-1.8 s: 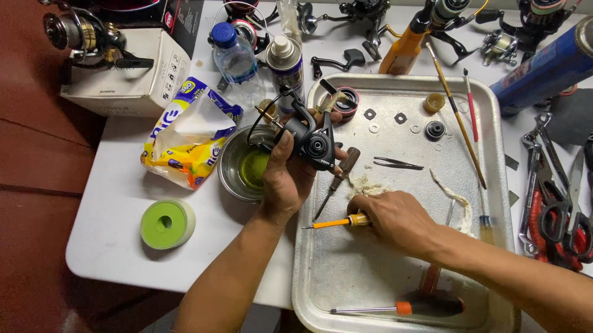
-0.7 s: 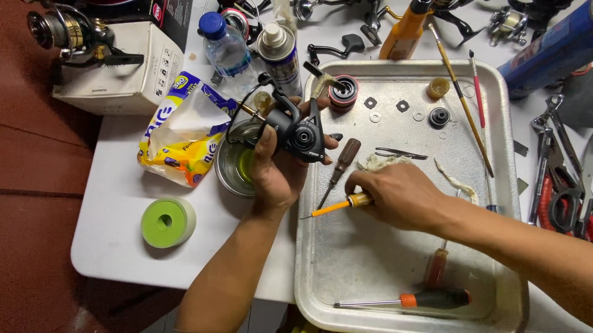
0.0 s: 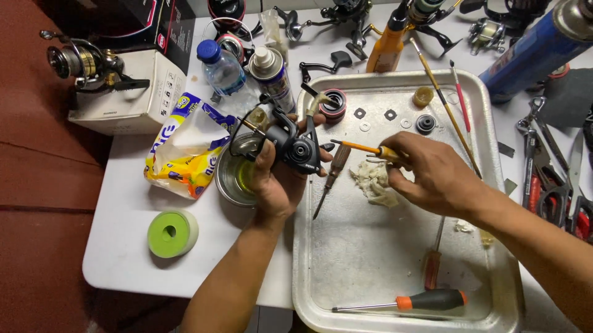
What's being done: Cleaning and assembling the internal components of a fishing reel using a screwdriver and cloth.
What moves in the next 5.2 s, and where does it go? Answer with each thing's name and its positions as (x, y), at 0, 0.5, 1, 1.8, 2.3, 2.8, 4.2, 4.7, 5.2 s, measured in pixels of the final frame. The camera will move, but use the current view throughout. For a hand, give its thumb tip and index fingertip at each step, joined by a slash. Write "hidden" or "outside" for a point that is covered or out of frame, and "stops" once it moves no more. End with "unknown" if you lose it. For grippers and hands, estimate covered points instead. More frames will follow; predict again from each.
black spinning reel body: (295, 146) (345, 168) (350, 164) (360, 184) (357, 191) (358, 195) (361, 183) stops
yellow-handled screwdriver with orange shaft: (391, 154) (433, 186) (435, 186) (431, 193) (432, 193) (435, 193) (450, 191) (445, 196) (451, 196)
left hand: (269, 142)/(295, 115) (340, 173)/(356, 144) (351, 181)/(369, 146) (380, 203)/(387, 161) (368, 210)/(388, 170) (368, 214)/(390, 175) (364, 200)/(387, 159) (365, 194)/(379, 179) (370, 190)/(389, 184)
right hand: (391, 171)/(380, 149) (444, 204)/(440, 179) (444, 202)/(441, 180) (440, 205)/(429, 189) (439, 203)/(428, 192) (441, 210)/(434, 191) (508, 198)/(475, 168) (484, 206)/(469, 175) (469, 213)/(477, 179)

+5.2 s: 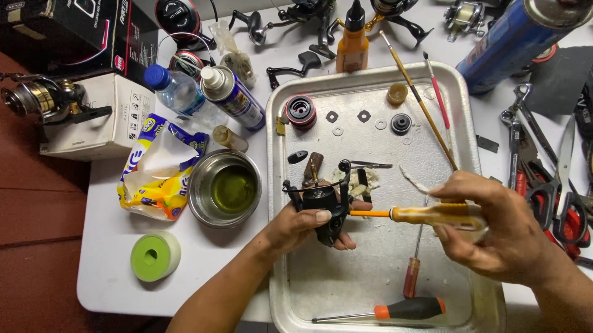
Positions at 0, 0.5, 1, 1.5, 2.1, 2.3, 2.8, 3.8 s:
yellow-handled screwdriver with orange shaft: (414, 215) (413, 220) (412, 223) (412, 222) (413, 230) (413, 221) stops
left hand: (328, 216)/(357, 199) (325, 208)/(357, 206) (325, 204)/(357, 204) (328, 207)/(360, 199) (326, 204)/(349, 206) (329, 205)/(357, 200) (327, 205)/(347, 205) (326, 203)/(345, 205)
right hand: (434, 232)/(439, 196) (432, 239)/(438, 199) (456, 232)/(434, 191) (457, 231)/(438, 187) (427, 245)/(435, 208) (447, 228)/(430, 190) (436, 231)/(435, 189) (445, 225)/(434, 192)

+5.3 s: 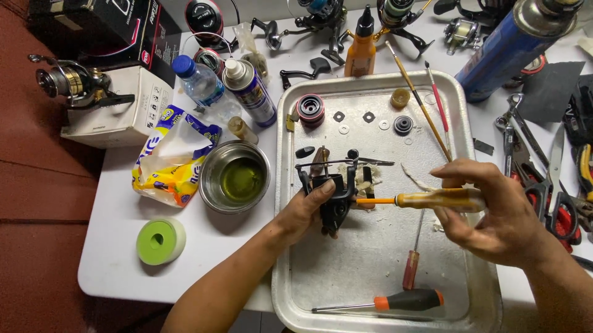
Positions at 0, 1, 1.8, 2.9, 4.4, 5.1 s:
black spinning reel body: (331, 195) (332, 195) (330, 195) (340, 196) stops
yellow-handled screwdriver with orange shaft: (416, 200) (417, 202) (416, 203) (420, 205) (426, 209) (425, 210)
left hand: (333, 186)/(347, 191) (335, 186)/(361, 185) (334, 185)/(360, 192) (319, 192)/(370, 200) (355, 228)/(361, 224) (355, 227)/(359, 212)
right hand: (439, 214)/(441, 173) (447, 203)/(436, 182) (438, 217)/(439, 184) (451, 210)/(441, 194) (454, 213)/(448, 202) (451, 219)/(440, 204)

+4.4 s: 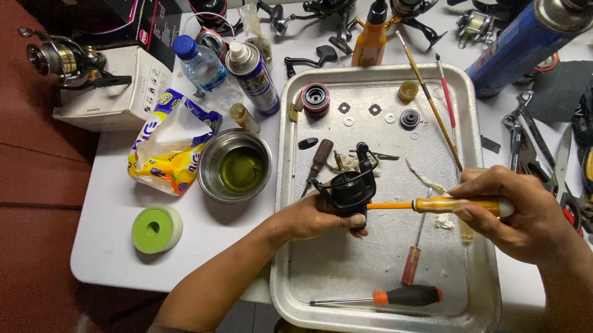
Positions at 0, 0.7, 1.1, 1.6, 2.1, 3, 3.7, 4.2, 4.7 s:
black spinning reel body: (349, 191) (347, 191) (346, 190) (336, 183) (347, 191) (344, 189) (344, 184) stops
yellow-handled screwdriver with orange shaft: (434, 205) (434, 207) (434, 206) (423, 208) (430, 206) (428, 200) (426, 201) (426, 198) (421, 194)
left hand: (361, 222)/(366, 219) (360, 221)/(364, 207) (361, 222)/(363, 201) (347, 215)/(354, 206) (355, 223)/(363, 206) (355, 221)/(360, 205) (351, 215)/(360, 209) stops
right hand: (463, 211)/(457, 199) (461, 216)/(450, 201) (460, 216)/(449, 200) (450, 225)/(440, 209) (464, 218)/(471, 182) (465, 204)/(460, 178) (478, 203)/(453, 177) (461, 203)/(463, 173) (451, 201)/(454, 163)

